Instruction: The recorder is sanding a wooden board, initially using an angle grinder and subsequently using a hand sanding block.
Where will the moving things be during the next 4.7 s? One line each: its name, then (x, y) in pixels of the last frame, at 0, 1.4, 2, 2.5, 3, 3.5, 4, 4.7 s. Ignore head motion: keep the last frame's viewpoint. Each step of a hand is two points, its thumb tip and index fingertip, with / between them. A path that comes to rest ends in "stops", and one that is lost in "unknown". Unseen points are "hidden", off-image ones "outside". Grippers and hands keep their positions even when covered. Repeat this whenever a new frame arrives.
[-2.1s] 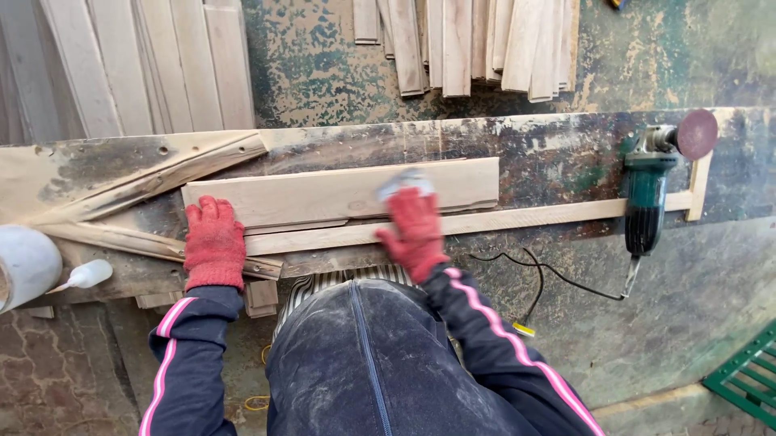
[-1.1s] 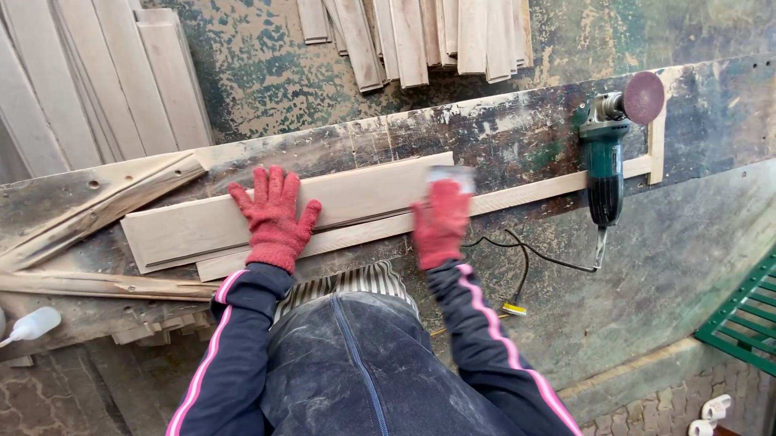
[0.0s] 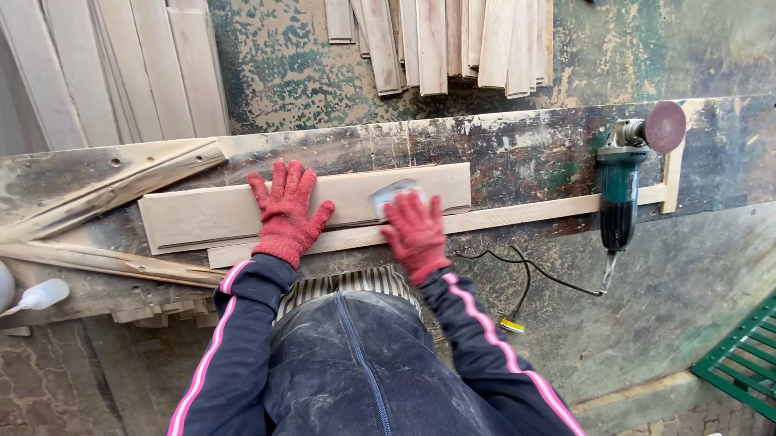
small gray sanding block: (395, 199) (461, 179) (157, 233) (171, 253) (243, 252) (163, 256) (151, 260) (147, 250)
left hand: (332, 208)/(309, 174) (196, 254)/(152, 235) (152, 270)/(130, 257) (156, 272)/(128, 259) (147, 277)/(125, 261) (149, 268)/(133, 255) (155, 268)/(138, 251) (154, 263)/(139, 240)
right hand: (383, 225)/(393, 197) (418, 213)/(437, 183) (174, 284)/(166, 248) (171, 303)/(176, 271) (249, 301)/(248, 265) (181, 308)/(170, 270) (162, 318)/(153, 271) (154, 301)/(147, 260)

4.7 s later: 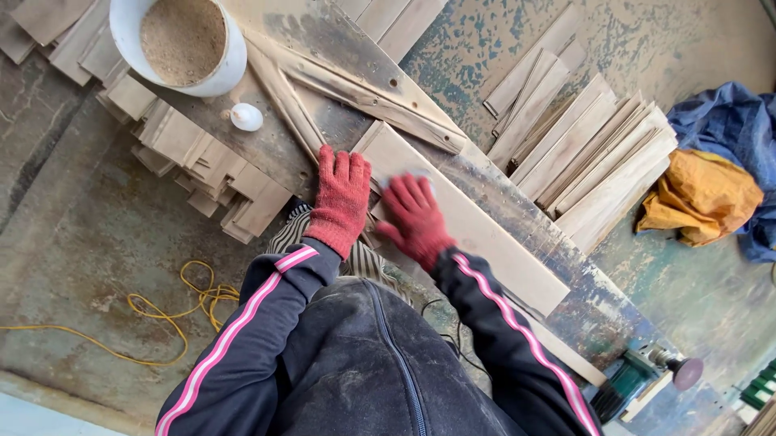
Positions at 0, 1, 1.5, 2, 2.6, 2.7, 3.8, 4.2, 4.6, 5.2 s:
pale wooden board: (456, 218) (456, 218) (456, 218) (456, 218) (456, 218) (456, 218) (442, 225) (449, 220) (603, 168) (448, 229)
small gray sanding block: (405, 188) (507, 237) (452, 191) (526, 245) (574, 300) (551, 278) (556, 330) stops
left hand: (356, 185)/(362, 159) (373, 194)/(384, 177) (368, 194)/(383, 175) (365, 202)/(384, 177) (365, 204)/(382, 176) (368, 202)/(385, 177) (482, 268)/(489, 225) (490, 260)/(483, 239) (680, 207)/(653, 194) (457, 228)/(433, 229)
right hand: (376, 228)/(386, 191) (471, 230)/(492, 217) (421, 212)/(443, 190) (489, 235)/(521, 231) (543, 280)/(563, 279) (516, 266)/(545, 262) (534, 316)/(553, 316) (538, 319)/(554, 318) (538, 319)/(556, 319) (530, 321)/(553, 318)

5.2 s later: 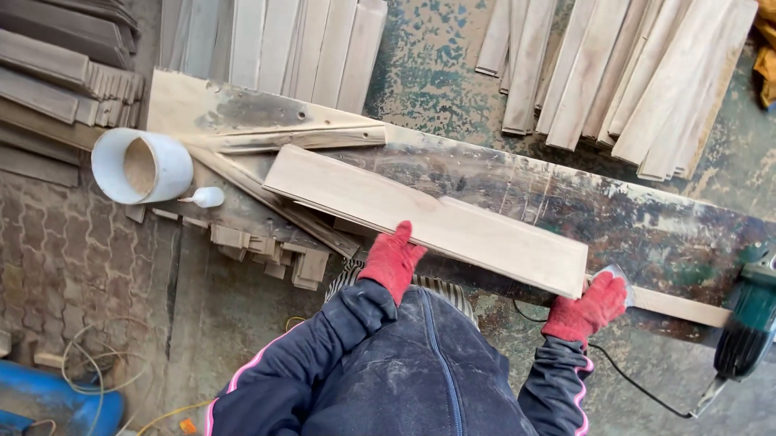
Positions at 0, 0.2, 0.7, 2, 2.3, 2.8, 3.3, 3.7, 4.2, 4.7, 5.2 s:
pale wooden board: (424, 223) (423, 215) (427, 206) (410, 200) stops
small gray sanding block: (615, 285) (612, 281) (609, 281) (577, 251) (608, 266) (496, 205) (501, 199) (427, 191) (433, 195) (442, 204) (516, 229)
left hand: (403, 222)/(398, 231) (414, 225)/(414, 229) (415, 187)/(404, 167) (383, 176)/(377, 147) (382, 175)/(375, 148) (385, 178)/(377, 150) (383, 176)/(376, 149) stops
right hand: (575, 285)/(607, 272) (575, 282)/(606, 272) (569, 278)/(602, 271) (554, 256)/(578, 242) (590, 256)/(596, 252) (457, 220)/(481, 194) (460, 211)/(488, 190) (380, 216)/(411, 181) (392, 220)/(425, 187) (401, 226)/(440, 197) (474, 240)/(510, 225)

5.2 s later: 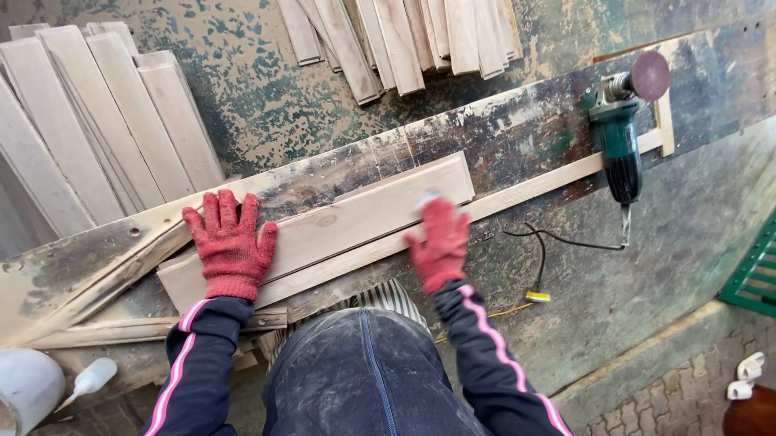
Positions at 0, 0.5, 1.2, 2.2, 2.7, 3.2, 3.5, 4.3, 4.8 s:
small gray sanding block: (433, 203) (464, 192) (458, 203) (455, 204) (373, 208) (358, 203) (409, 177) (413, 202) (465, 192)
right hand: (401, 234)/(425, 202) (420, 215)/(456, 189) (420, 218)/(459, 193) (418, 217)/(458, 195) (352, 243)/(365, 202) (347, 235)/(356, 196) (379, 206)/(402, 176) (384, 229)/(402, 197) (445, 208)/(465, 188)

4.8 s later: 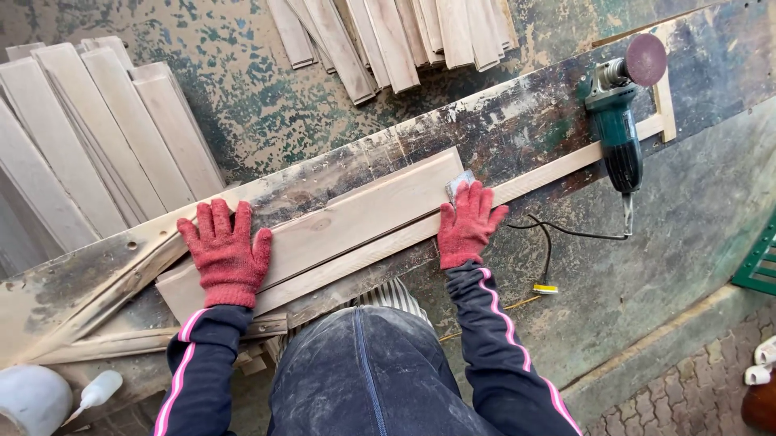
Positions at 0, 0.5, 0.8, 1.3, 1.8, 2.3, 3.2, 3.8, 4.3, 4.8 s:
small gray sanding block: (462, 188) (469, 202) (455, 215) (447, 212) (458, 204) (434, 222) (410, 218) (418, 219) (390, 226) (443, 207)
right hand: (442, 204)/(462, 184) (465, 191)/(481, 197) (456, 200)/(465, 215) (453, 194)/(461, 211) (459, 191)/(466, 207) (441, 201)/(449, 218) (416, 206)/(431, 215) (415, 203)/(429, 219) (388, 218)/(407, 228) (431, 201)/(446, 215)

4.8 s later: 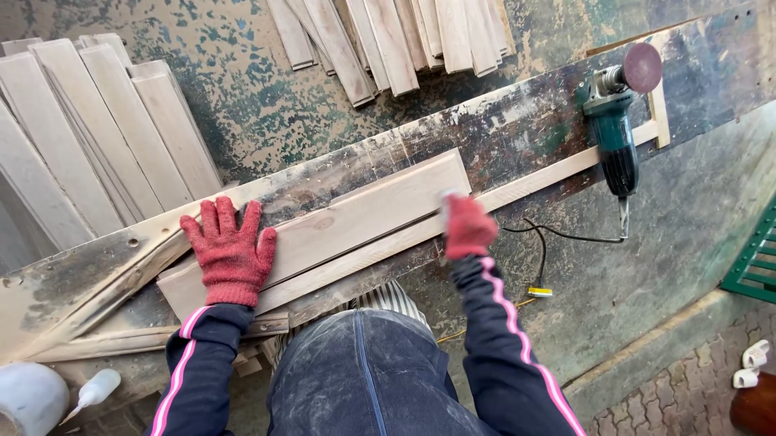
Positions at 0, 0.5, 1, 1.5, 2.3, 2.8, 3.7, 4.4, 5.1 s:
small gray sanding block: (450, 206) (513, 193) (443, 186) (465, 182) (456, 191) (465, 189) (461, 175) (441, 165) (329, 207)
right hand: (438, 200)/(453, 213) (508, 178)/(520, 193) (421, 200)/(436, 181) (429, 210)/(457, 184) (445, 206)/(450, 192) (450, 195)/(458, 192) (443, 189)/(447, 181) (420, 178)/(431, 176) (332, 215)/(332, 204)

